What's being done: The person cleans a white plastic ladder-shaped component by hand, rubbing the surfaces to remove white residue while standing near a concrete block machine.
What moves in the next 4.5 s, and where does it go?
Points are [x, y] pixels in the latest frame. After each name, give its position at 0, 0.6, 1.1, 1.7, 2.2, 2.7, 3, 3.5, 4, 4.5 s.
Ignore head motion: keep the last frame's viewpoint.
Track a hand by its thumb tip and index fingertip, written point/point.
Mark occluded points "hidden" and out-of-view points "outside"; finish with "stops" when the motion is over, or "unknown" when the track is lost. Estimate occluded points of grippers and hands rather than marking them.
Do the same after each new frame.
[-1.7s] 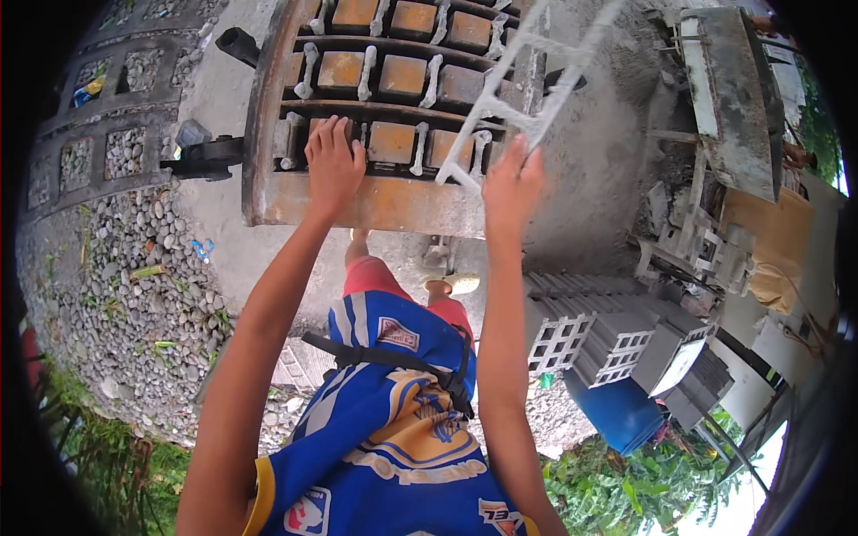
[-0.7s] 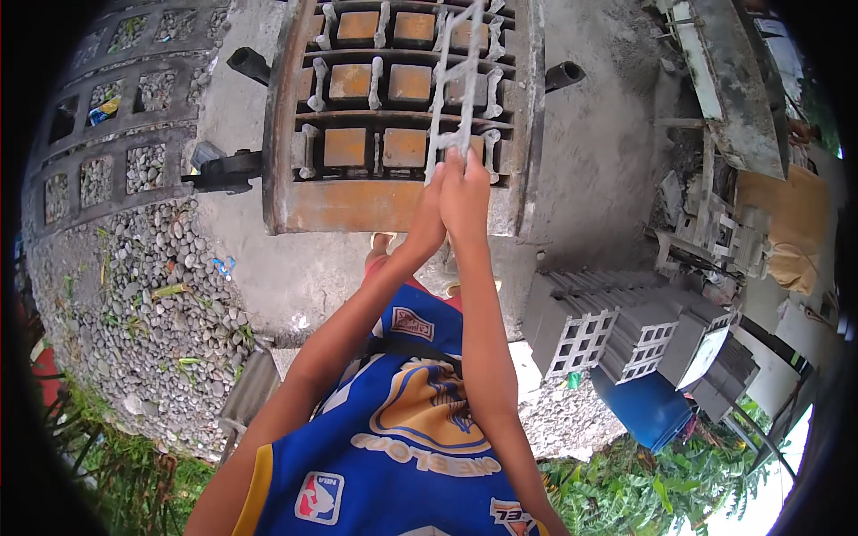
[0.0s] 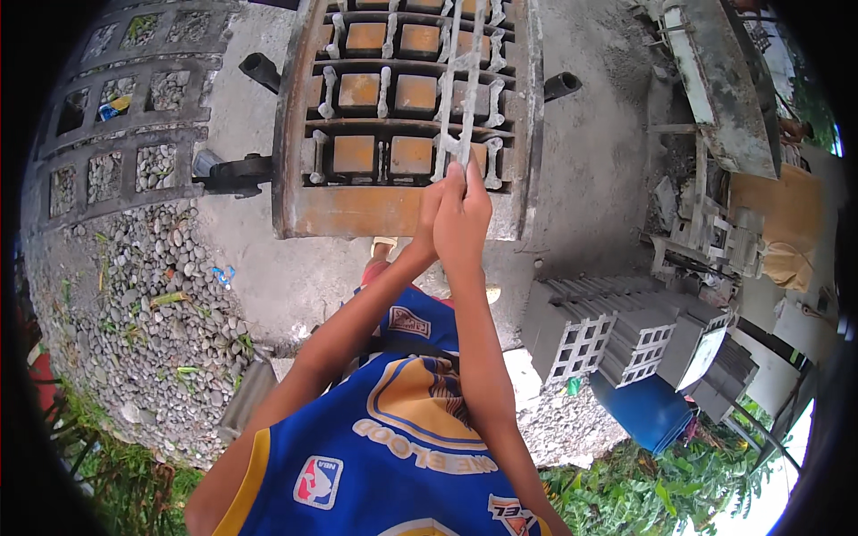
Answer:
white plastic ladder-shaped frame: [460, 96] [433, 91] [397, 103] [347, 105] [363, 119] [367, 107] [359, 122] [354, 128] [340, 104] [332, 102]
left hand: [460, 178]/[464, 182] [436, 176]/[454, 182] [397, 174]/[416, 177] [384, 187]/[410, 184] [410, 214]/[437, 212] [422, 214]/[449, 220] [410, 215]/[443, 216] [420, 221]/[441, 219] [390, 210]/[419, 204] [387, 196]/[420, 191]
right hand: [455, 160]/[466, 134] [432, 155]/[438, 134] [404, 153]/[405, 140] [363, 166]/[372, 148] [382, 206]/[389, 175] [387, 210]/[395, 173] [384, 205]/[397, 171] [380, 203]/[384, 169] [360, 203]/[372, 160] [360, 194]/[364, 154]

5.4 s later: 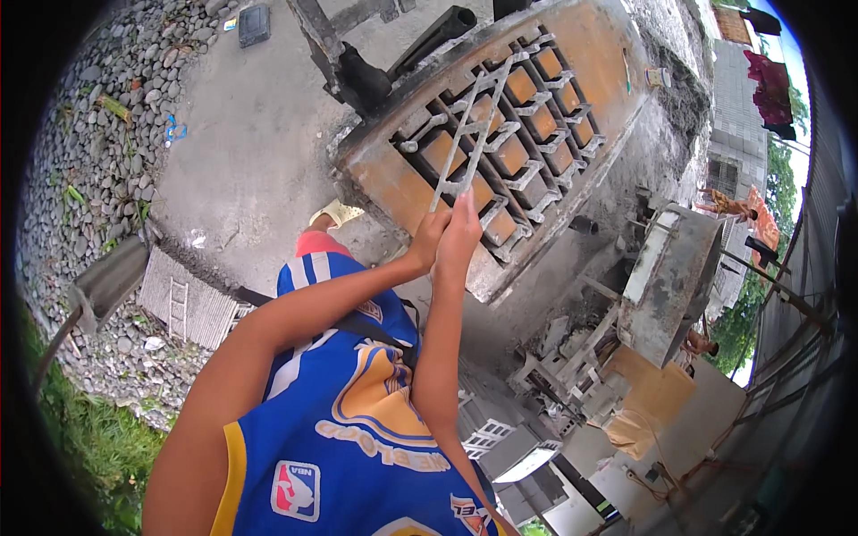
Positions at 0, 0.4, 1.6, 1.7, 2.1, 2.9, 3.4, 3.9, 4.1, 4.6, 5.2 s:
white plastic ladder-shaped frame: [465, 145] [456, 176] [510, 218] [521, 231] [465, 192] [470, 188] [449, 177] [442, 173] [444, 167] [448, 173] [421, 171]
left hand: [455, 222]/[458, 223] [437, 241]/[440, 243] [437, 260]/[409, 266] [439, 270]/[411, 266] [393, 223]/[387, 254] [399, 235]/[412, 247] [358, 225]/[381, 234] [364, 212]/[377, 223] [373, 206]/[379, 221] [412, 249]/[408, 255] [413, 228]/[424, 221]
right hand: [466, 194]/[465, 182] [448, 226]/[439, 221] [502, 246]/[477, 246] [506, 257]/[483, 253] [465, 219]/[440, 220] [467, 217]/[435, 219] [446, 213]/[408, 212] [450, 202]/[409, 201] [443, 190]/[408, 191] [445, 211]/[424, 218] [429, 209]/[409, 218]

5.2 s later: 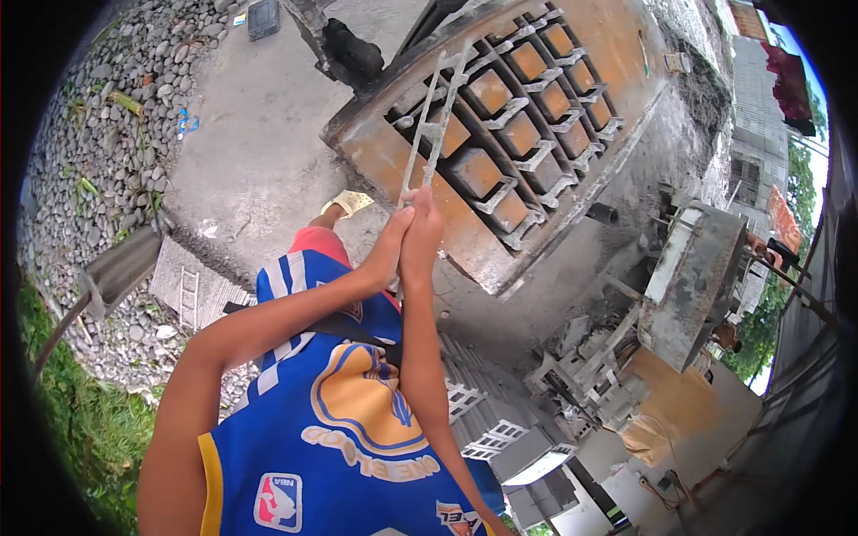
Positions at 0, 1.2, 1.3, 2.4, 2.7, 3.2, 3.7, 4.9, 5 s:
white plastic ladder-shaped frame: [426, 150] [463, 157] [450, 160] [440, 147] [536, 220] [546, 248] [576, 280] [555, 226] [539, 226]
left hand: [416, 210]/[431, 205] [449, 272]/[432, 222] [448, 267]/[430, 217] [438, 256]/[439, 250] [469, 316]/[479, 280] [485, 332]/[486, 290] [503, 338]/[497, 308] [539, 267]/[520, 253] [525, 270]/[503, 262]
right hand: [434, 190]/[413, 201] [442, 217]/[417, 227] [439, 214]/[415, 225] [432, 215]/[411, 224] [486, 271]/[460, 270] [496, 295]/[468, 292] [526, 314]/[495, 304] [538, 246]/[517, 238] [533, 239]/[509, 234]

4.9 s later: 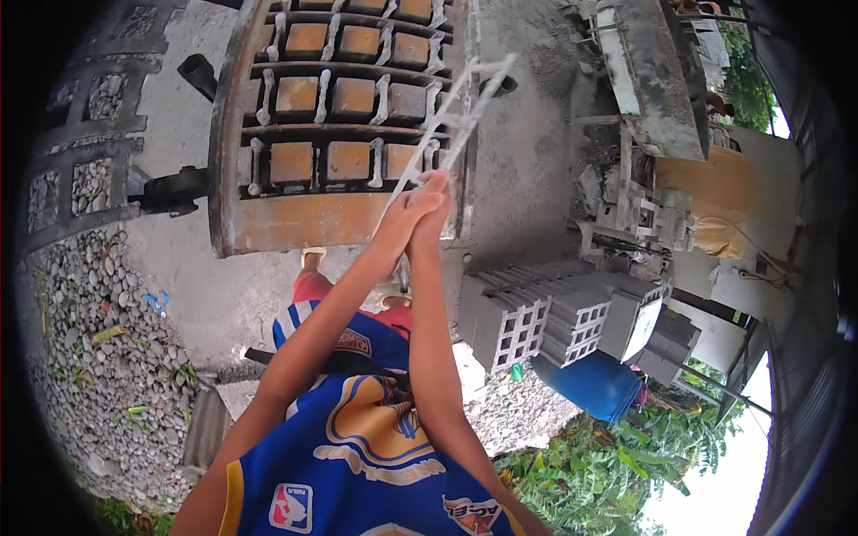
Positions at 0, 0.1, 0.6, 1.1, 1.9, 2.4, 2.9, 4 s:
white plastic ladder-shaped frame: [440, 145] [432, 154] [431, 148] [521, 135] [477, 139] [462, 134] [459, 140] [432, 147]
left hand: [445, 198]/[433, 193] [444, 206]/[430, 208] [440, 201]/[425, 190] [388, 195]/[395, 184] [274, 247]/[286, 239] [337, 230]/[337, 205] [408, 237]/[410, 210] [385, 224]/[365, 217]
right hand: [441, 174]/[422, 181] [437, 169]/[417, 182] [447, 169]/[418, 177] [516, 163]/[486, 177] [489, 145]/[459, 153] [481, 132]/[448, 141] [472, 138]/[440, 146] [451, 149]/[427, 156]

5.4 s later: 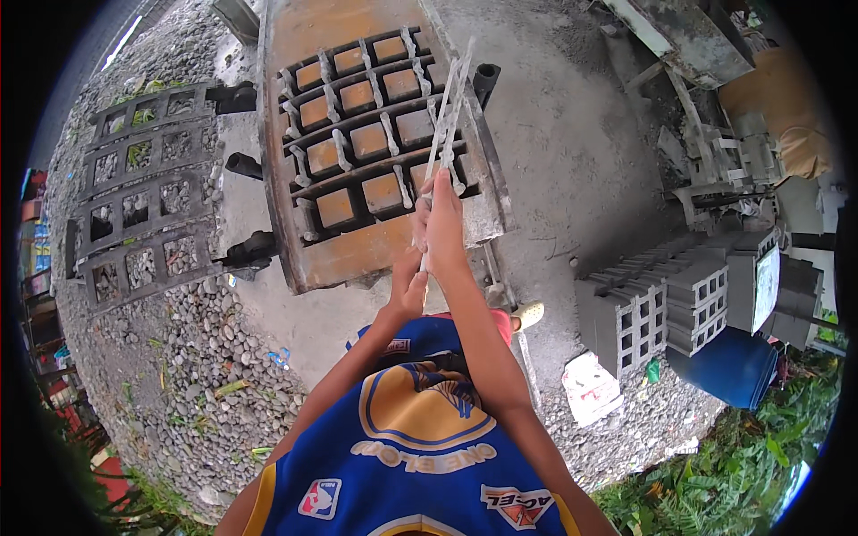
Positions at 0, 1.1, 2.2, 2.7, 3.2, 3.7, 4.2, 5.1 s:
white plastic ladder-shaped frame: [441, 150] [421, 169] [364, 165] [373, 196] [366, 183] [391, 190] [382, 185] [376, 191]
left hand: [422, 268]/[434, 249] [426, 251]/[416, 229] [347, 271]/[338, 257] [391, 261]/[395, 248] [351, 266]/[357, 256] [359, 265]/[367, 257] [347, 264]/[358, 255] [363, 269]/[368, 265]
right hand: [448, 166]/[427, 188] [428, 172]/[427, 194] [392, 189]/[405, 194] [389, 224]/[398, 232] [390, 208]/[401, 219] [416, 213]/[418, 222] [405, 205]/[411, 214] [403, 214]/[407, 226]

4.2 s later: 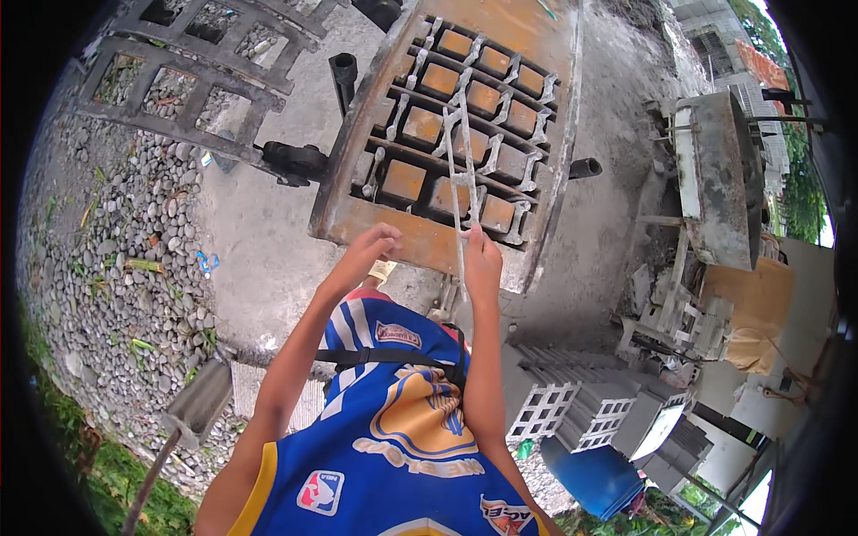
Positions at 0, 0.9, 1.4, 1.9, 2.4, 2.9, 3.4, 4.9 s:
white plastic ladder-shaped frame: [464, 190] [460, 194] [491, 225] [483, 231] [484, 237] [502, 247] [512, 238] [497, 229]
left hand: [390, 237]/[401, 235] [397, 250]/[397, 247] [397, 259]/[396, 255] [382, 231]/[383, 233] [365, 222]/[371, 226] [364, 193]/[366, 194] [383, 142]/[380, 125] [387, 153]/[388, 140]
right hand: [475, 224]/[466, 230] [475, 232]/[462, 240] [501, 265]/[484, 277] [495, 273]/[480, 284] [489, 286]/[471, 291] [492, 302]/[474, 310] [503, 294]/[481, 305] [491, 282]/[472, 294]

